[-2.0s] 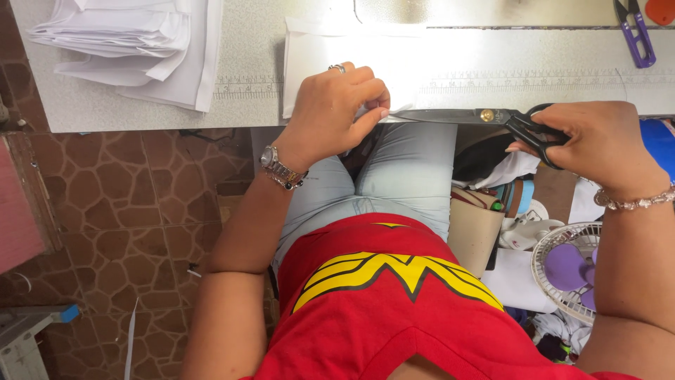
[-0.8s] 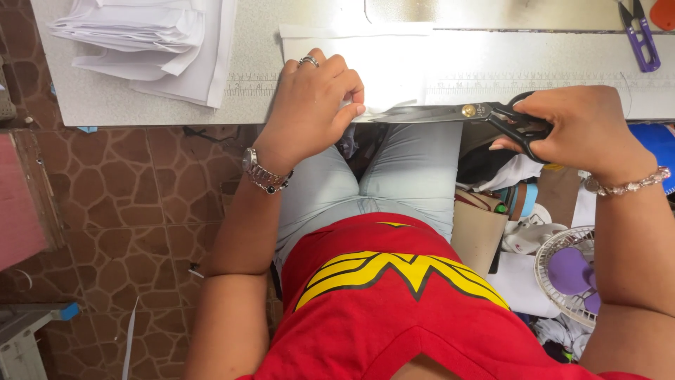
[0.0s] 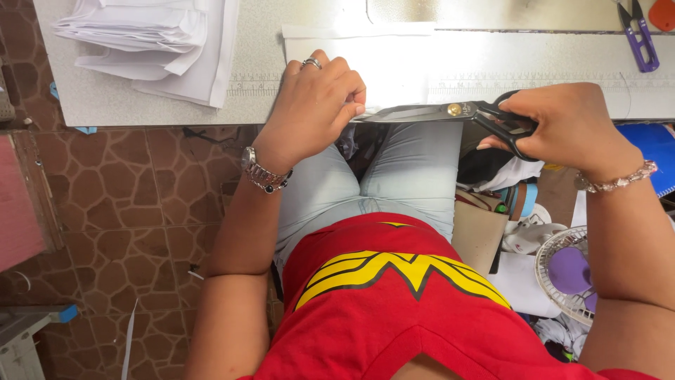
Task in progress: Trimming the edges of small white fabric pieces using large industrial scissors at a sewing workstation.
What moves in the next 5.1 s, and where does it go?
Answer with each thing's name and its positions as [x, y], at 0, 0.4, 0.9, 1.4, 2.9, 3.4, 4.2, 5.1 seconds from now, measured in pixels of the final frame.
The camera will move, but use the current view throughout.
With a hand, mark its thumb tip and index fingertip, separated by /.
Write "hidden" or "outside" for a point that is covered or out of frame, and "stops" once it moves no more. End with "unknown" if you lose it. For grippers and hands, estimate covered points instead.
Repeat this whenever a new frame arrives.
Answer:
large black tailor scissors: [456, 110] [449, 110] [431, 107] [431, 105] [418, 117] [506, 110] [482, 130] [499, 125]
small white fabric piece: [358, 72] [357, 71] [360, 71] [357, 66] [364, 53] [351, 32] [358, 62] [346, 71]
left hand: [358, 102]/[352, 109] [361, 100]/[350, 109] [351, 87]/[356, 74] [328, 106]/[324, 109] [308, 80]/[312, 89] [389, 227]/[406, 215] [360, 93]/[367, 65] [391, 118]/[389, 112]
right hand: [481, 142]/[534, 133] [478, 140]/[526, 134] [471, 126]/[482, 132] [480, 118]/[492, 132] [453, 147]/[470, 141] [515, 161]/[532, 161] [497, 176]/[522, 153] [519, 161]/[550, 140]

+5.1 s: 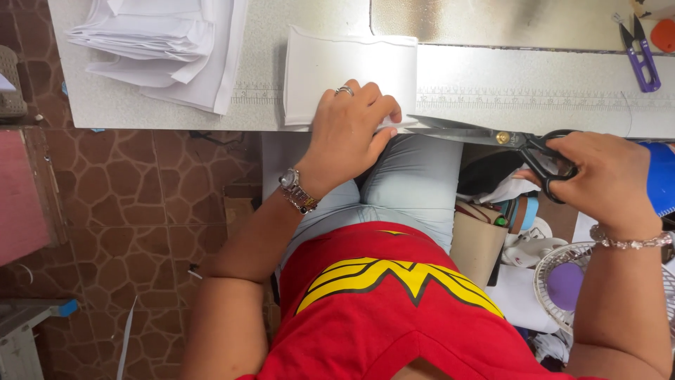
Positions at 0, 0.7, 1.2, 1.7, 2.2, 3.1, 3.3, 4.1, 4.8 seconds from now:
large black tailor scissors: [502, 137] [496, 124] [480, 122] [460, 116] [441, 117] [401, 122] [399, 122] [379, 118] [456, 123]
thin white fabric strip: hidden hidden [405, 121] [395, 109] [377, 102] [346, 87] [343, 77] [340, 54] [340, 45]
left hand: [394, 127]/[392, 120] [386, 110]/[388, 119] [383, 108]/[386, 119] [379, 98]/[382, 106] [375, 84]/[373, 90] [365, 46]/[365, 56] [360, 34]/[354, 48] [351, 19]/[355, 29] [350, 8]/[343, 27]
right hand: [521, 174]/[552, 154] [523, 150]/[568, 155] [503, 153]/[552, 149] [485, 147]/[537, 142] [471, 140]/[526, 139] [432, 146]/[484, 141] [427, 142]/[473, 145] [425, 139]/[439, 143] [481, 172]/[496, 157]

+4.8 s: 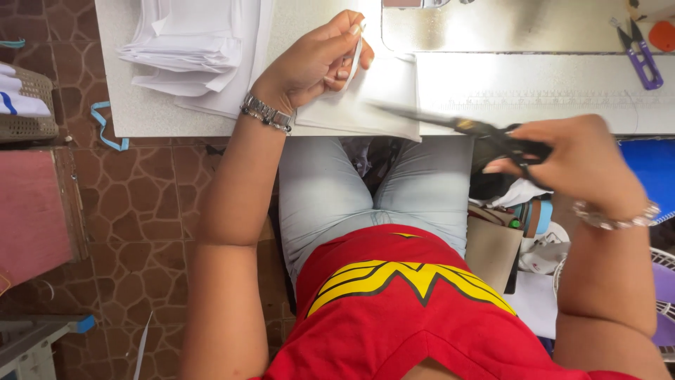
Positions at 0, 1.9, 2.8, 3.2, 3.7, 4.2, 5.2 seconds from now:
large black tailor scissors: [464, 126] [554, 36] [543, 99] [536, 149] [469, 165] [449, 150] [439, 130]
small white fabric piece: hidden [322, 175] [405, 82] [390, 86] [368, 98] [365, 101] [371, 104]
left hand: [364, 25]/[358, 42] [283, 15]/[296, 12] [354, 136]/[384, 119] [388, 133]/[416, 106] [399, 122]/[409, 94] [388, 119]/[403, 79] [392, 128]/[405, 84]
right hand: [491, 171]/[505, 157] outside [560, 168]/[555, 147] [535, 199]/[545, 208] [491, 211]/[485, 224] [466, 197]/[471, 216] [446, 180]/[471, 204]

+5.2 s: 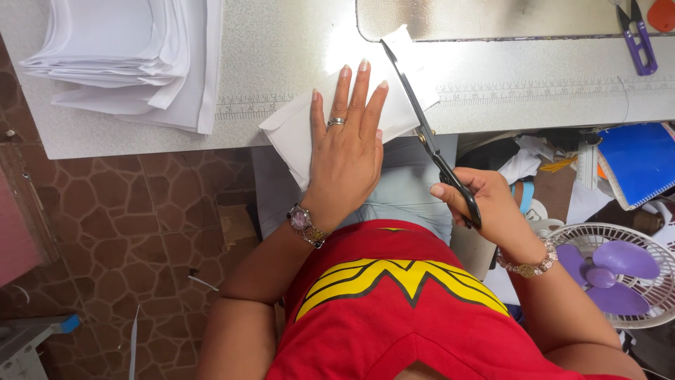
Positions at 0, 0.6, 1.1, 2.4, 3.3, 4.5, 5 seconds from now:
large black tailor scissors: [425, 136] [472, 218] [464, 182] [425, 146] [442, 146] [509, 121] [492, 111]
small white fabric piece: [348, 106] [328, 79] [339, 103] [346, 123] [331, 126] [348, 76] [348, 75]
left hand: [373, 132]/[386, 83] [300, 122]/[353, 85] [369, 127]/[372, 102] [374, 139]/[379, 88] [368, 138]/[372, 87] [385, 112]/[385, 121] [379, 107]/[380, 119]
right hand: [433, 188]/[459, 212] [500, 258]/[532, 259] [487, 236]/[481, 237] [431, 202]/[446, 216] [444, 194]/[471, 217] [528, 162]/[594, 152] [517, 143]/[573, 137]

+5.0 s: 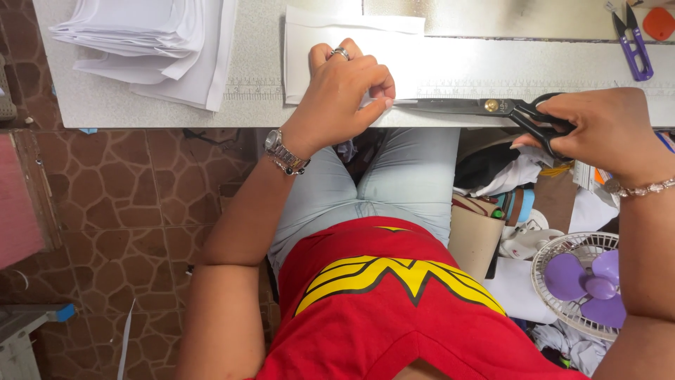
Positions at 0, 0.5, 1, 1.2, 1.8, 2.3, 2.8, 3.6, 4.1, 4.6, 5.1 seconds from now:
large black tailor scissors: [491, 106] [494, 102] [467, 100] [462, 99] [429, 108] [403, 110] [382, 112] [462, 111] [508, 98] [495, 121] [499, 123]
small white fabric piece: [353, 60] [354, 61] [355, 60] [355, 61] [355, 66] [358, 71] [358, 74] [367, 58] [353, 68] [346, 84] [346, 75]
thin white fabric strip: hidden hidden [397, 96] [397, 94] [397, 87] [378, 64] [359, 68] [403, 194] hidden hidden hidden
left hand: [382, 93]/[383, 105] [380, 92]/[379, 103] [380, 92]/[380, 105] [380, 88]/[381, 99] [376, 78]/[382, 84] [371, 53]/[366, 74] [366, 58]/[361, 65] [396, 187]/[398, 191] [344, 90]/[366, 82] [340, 109]/[368, 108] [389, 122]/[381, 112]
right hand: [515, 138]/[570, 134] [521, 142]/[576, 126] [496, 136]/[545, 123] [495, 130]/[542, 122] [457, 144]/[509, 133] [429, 147]/[486, 136] [410, 149]/[466, 136] [474, 162]/[497, 158] [505, 156]/[516, 151] [505, 172]/[540, 160] [522, 163]/[553, 149]

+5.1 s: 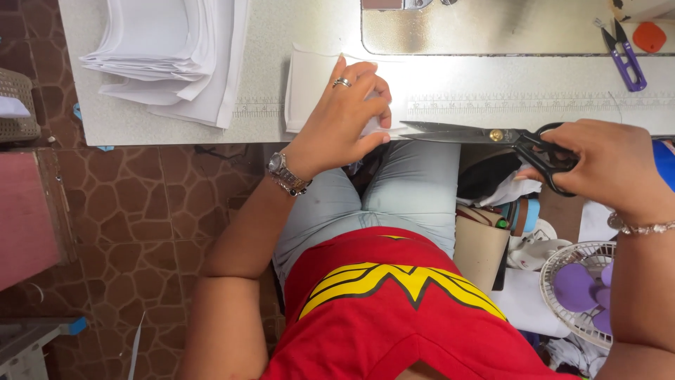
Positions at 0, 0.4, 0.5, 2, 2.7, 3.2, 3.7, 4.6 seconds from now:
large black tailor scissors: [497, 135] [486, 131] [482, 130] [440, 129] [409, 131] [379, 130] [551, 62] [578, 25]
small white fabric piece: [346, 94] [346, 92] [346, 93] [354, 95] [348, 94] [346, 92] [336, 86] [408, 109]
left hand: [388, 136]/[380, 127] [384, 123]/[382, 128] [384, 123]/[381, 127] [349, 120]/[335, 131] [344, 114]/[335, 120] [346, 104]/[340, 111] [357, 110]/[355, 109] [380, 137]/[399, 131]
right hand: [521, 174]/[551, 159] [515, 163]/[560, 156] [514, 161]/[560, 155] [480, 149]/[514, 154] [441, 164]/[484, 156] [413, 164]/[444, 149] [538, 119]/[563, 117] [454, 142]/[449, 118]

